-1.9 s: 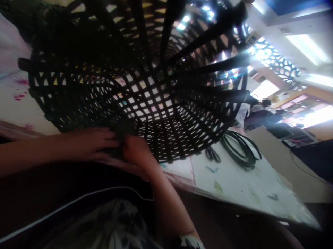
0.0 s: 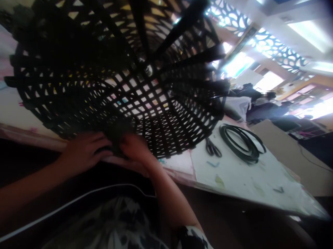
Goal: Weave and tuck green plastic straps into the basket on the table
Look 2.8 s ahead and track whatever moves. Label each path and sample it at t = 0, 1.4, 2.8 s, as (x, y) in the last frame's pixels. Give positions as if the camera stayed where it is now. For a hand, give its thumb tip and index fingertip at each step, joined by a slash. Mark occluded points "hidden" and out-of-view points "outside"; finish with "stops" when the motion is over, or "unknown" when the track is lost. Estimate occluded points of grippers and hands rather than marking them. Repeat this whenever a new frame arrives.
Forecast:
large green woven basket: (122, 76) (130, 83) (151, 84)
left hand: (111, 150)/(111, 146) (103, 156)/(109, 155) unknown
right hand: (122, 145)/(120, 145) (108, 157)/(118, 154) (134, 128)/(136, 128)

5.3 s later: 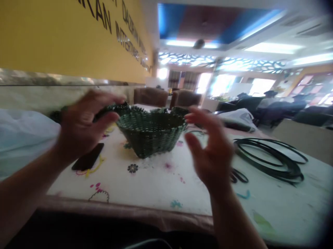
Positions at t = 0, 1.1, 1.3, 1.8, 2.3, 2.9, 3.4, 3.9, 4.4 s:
large green woven basket: (152, 131) (149, 129) (149, 130) (149, 130) (150, 130) (153, 129) (156, 136) (155, 139) (169, 141)
left hand: (121, 117)/(124, 107) (140, 135)/(141, 133) (140, 133)/(140, 134) (141, 132)/(139, 135) (140, 135)/(136, 138) (132, 146)/(139, 138) (133, 103)/(130, 97) (140, 104)/(136, 103) (169, 147)/(166, 146)
right hand: (180, 130)/(179, 109) (153, 134)/(152, 134) (153, 135)/(152, 134) (154, 134)/(152, 133) (154, 135)/(152, 134) (165, 150)/(162, 156) (169, 167)/(162, 168) (169, 173)/(165, 175) (190, 153)/(177, 149)

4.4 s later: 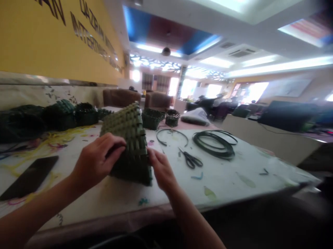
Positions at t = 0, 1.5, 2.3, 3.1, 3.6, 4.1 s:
large green woven basket: (126, 143) (129, 150) (128, 148) (128, 145) (134, 146) (108, 138)
left hand: (123, 148)/(123, 148) (127, 148)/(132, 135) (127, 149)/(133, 137) (86, 170)/(91, 162) (73, 204)/(78, 199) (76, 211)/(73, 213)
right hand: (148, 151)/(139, 149) (153, 144)/(156, 154) (154, 144)/(161, 158) (94, 185)/(92, 186) (86, 218)/(90, 199) (78, 228)/(84, 207)

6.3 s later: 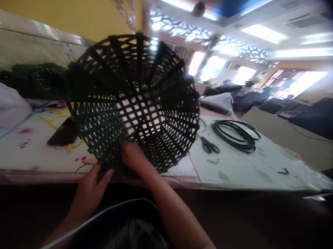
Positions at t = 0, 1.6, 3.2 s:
large green woven basket: (135, 105) (134, 102) (149, 107)
left hand: (113, 169)/(110, 164) (113, 169)/(110, 161) (121, 126)/(125, 114)
right hand: (123, 152)/(119, 150) (123, 150)/(121, 153) (156, 135)/(155, 120)

